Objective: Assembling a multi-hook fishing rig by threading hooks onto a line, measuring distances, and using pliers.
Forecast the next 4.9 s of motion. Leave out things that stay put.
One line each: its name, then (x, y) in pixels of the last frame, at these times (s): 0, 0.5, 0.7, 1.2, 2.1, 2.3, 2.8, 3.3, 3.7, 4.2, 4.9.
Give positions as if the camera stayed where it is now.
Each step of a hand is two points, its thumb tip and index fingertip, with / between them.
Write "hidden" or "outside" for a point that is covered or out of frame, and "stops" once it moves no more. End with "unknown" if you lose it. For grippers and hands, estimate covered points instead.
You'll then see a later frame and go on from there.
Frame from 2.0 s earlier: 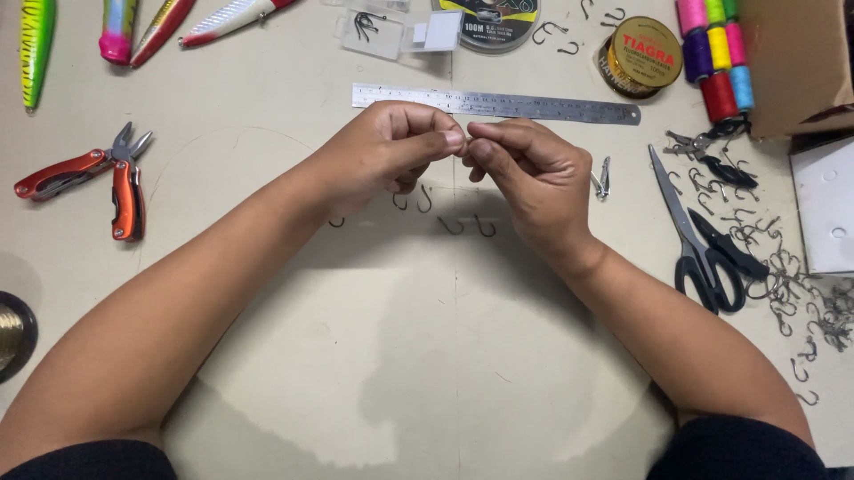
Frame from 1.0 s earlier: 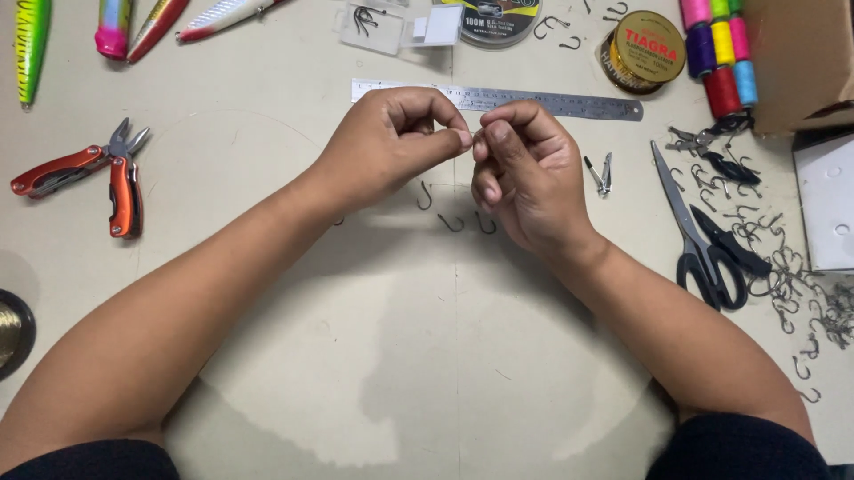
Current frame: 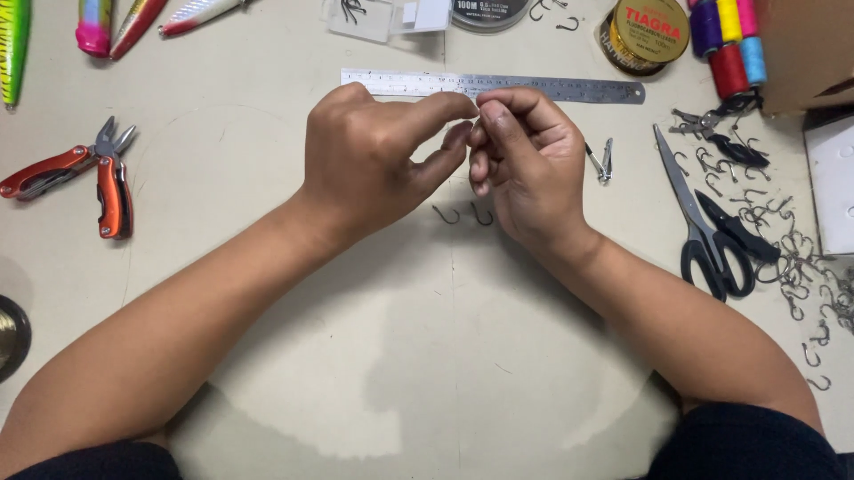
clear fishing line rig with hooks: (476, 120) (470, 116) (455, 121) (459, 127) (466, 120) (465, 122) (463, 116) (468, 124) (466, 120) (459, 121) (461, 128)
left hand: (452, 115)/(455, 125) (443, 106)/(430, 135) (444, 113)/(444, 118) (455, 124)/(468, 138) (447, 119)/(457, 116) (443, 119)/(452, 119) (439, 120)/(445, 123) (444, 127)/(450, 128) (450, 127)/(444, 136) (444, 123)/(443, 136) (443, 135)/(451, 136)
right hand: (494, 109)/(484, 105) (479, 118)/(475, 95) (464, 128)/(486, 72) (467, 128)/(482, 125) (485, 116)/(480, 112) (491, 112)/(483, 114) (502, 110)/(491, 112) (511, 97)/(507, 92) (514, 100)/(514, 98) (507, 108)/(501, 107) (508, 119)/(496, 117)

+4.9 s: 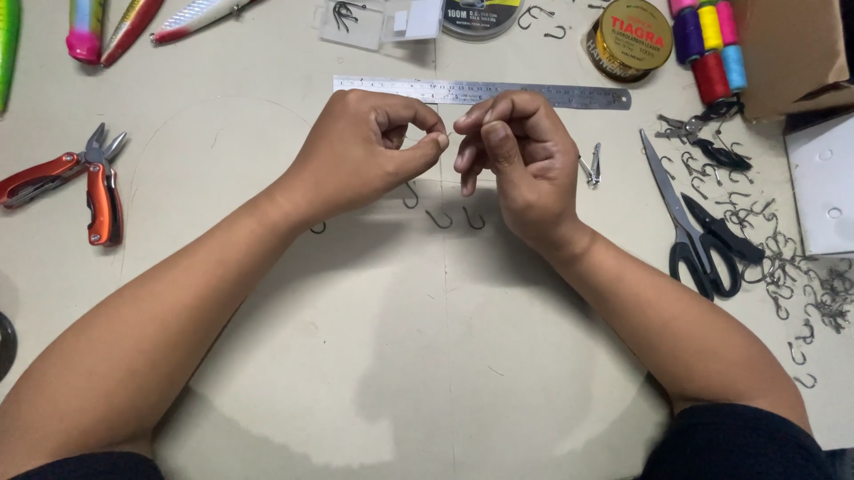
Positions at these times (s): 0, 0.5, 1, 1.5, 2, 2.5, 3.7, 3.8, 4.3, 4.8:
clear fishing line rig with hooks: (452, 133) (447, 128) (445, 128) (443, 130) (444, 131) (442, 130) (433, 114) (411, 109) (317, 118) (351, 119)
left hand: (435, 140)/(443, 141) (429, 128)/(429, 127) (432, 131)/(431, 131) (424, 126)/(424, 127) (431, 120)/(384, 144) (428, 107)/(356, 146) (384, 58)/(338, 95) (327, 30)/(327, 74) (249, 12)/(302, 14) outside
right hand: (497, 124)/(486, 122) (467, 123)/(461, 106) (456, 132)/(454, 137) (454, 136)/(455, 127) (457, 132)/(458, 134) (460, 132)/(462, 133) (500, 106)/(556, 47) (478, 107)/(498, 76) (290, 140)/(304, 69) (411, 147)/(386, 124)

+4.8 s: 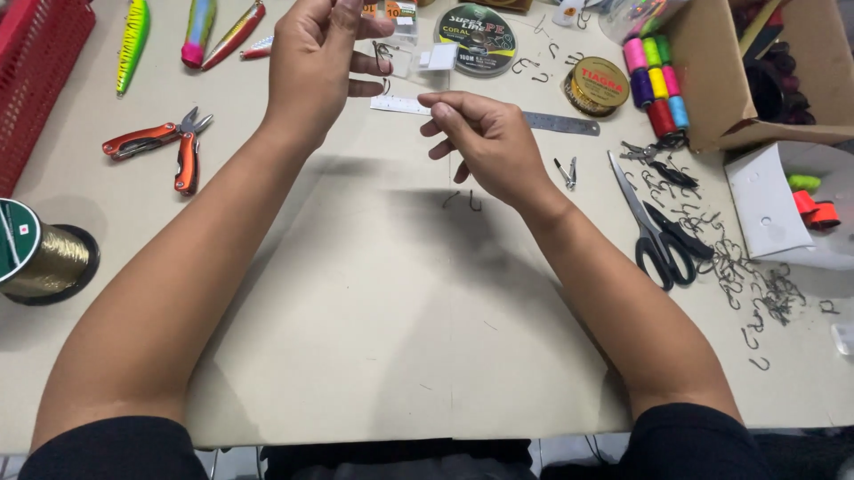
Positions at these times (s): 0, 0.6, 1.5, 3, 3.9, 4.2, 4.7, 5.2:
clear fishing line rig with hooks: (400, 88) (456, 121) (538, 157) (400, 166) (427, 165) (433, 170) (439, 178) (431, 172)
left hand: outside/(370, 11) (423, 68)/(440, 82) (444, 109)/(453, 132) (361, 154)/(365, 165) (407, 121)/(411, 137) (426, 159)/(427, 176) (431, 168)/(433, 186) (428, 158)/(429, 175)
right hand: (439, 110)/(420, 101) (497, 125)/(473, 119) (644, 148)/(622, 143) (427, 169)/(421, 173) (435, 173)/(436, 170) (438, 170)/(437, 169) (454, 169)/(446, 173) (434, 170)/(435, 172)

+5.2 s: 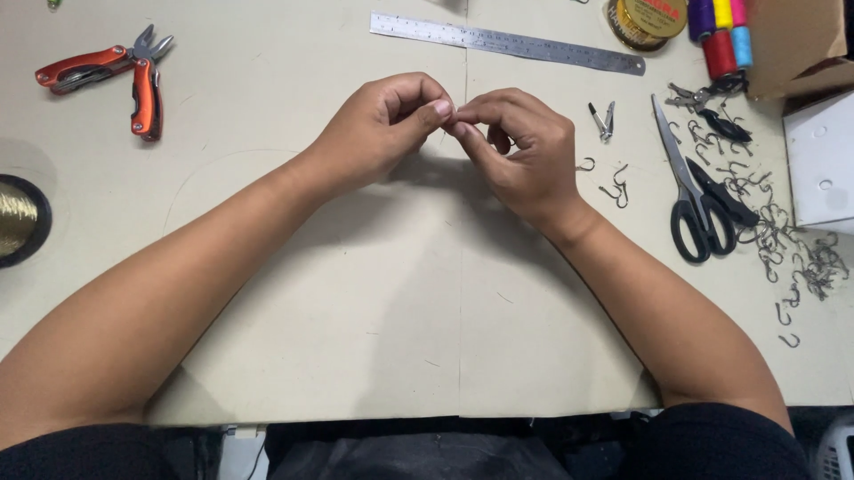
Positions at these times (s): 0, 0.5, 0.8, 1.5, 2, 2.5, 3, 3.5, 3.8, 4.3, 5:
clear fishing line rig with hooks: (451, 123) (462, 117) (464, 115) (462, 113) (464, 116) (465, 115) (465, 116) (456, 116) (456, 119) (468, 115) (471, 110)
left hand: (448, 105)/(448, 127) (457, 113)/(455, 113) (456, 115)/(453, 124) (457, 109)/(455, 121) (452, 121)/(459, 113) (447, 112)/(455, 113) (451, 113)/(451, 123) (449, 110)/(451, 131) (448, 109)/(451, 130) (464, 115)/(472, 115) (458, 105)/(461, 115)
right hand: (454, 121)/(456, 123) (470, 116)/(476, 123) (476, 108)/(482, 115) (473, 116)/(466, 113) (477, 120)/(475, 121) (476, 121)/(474, 122) (479, 111)/(481, 109) (479, 115)/(464, 116) (465, 111)/(466, 124) (477, 120)/(476, 124) (487, 107)/(492, 106)

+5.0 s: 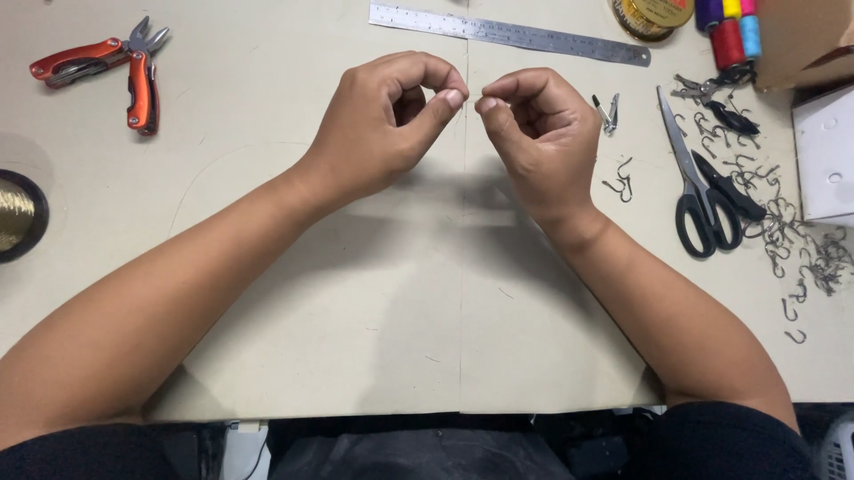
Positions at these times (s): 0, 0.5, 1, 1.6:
right hand: (486, 98)/(491, 97) (492, 110)/(478, 106) (474, 105)/(473, 107) (471, 115)/(473, 117)

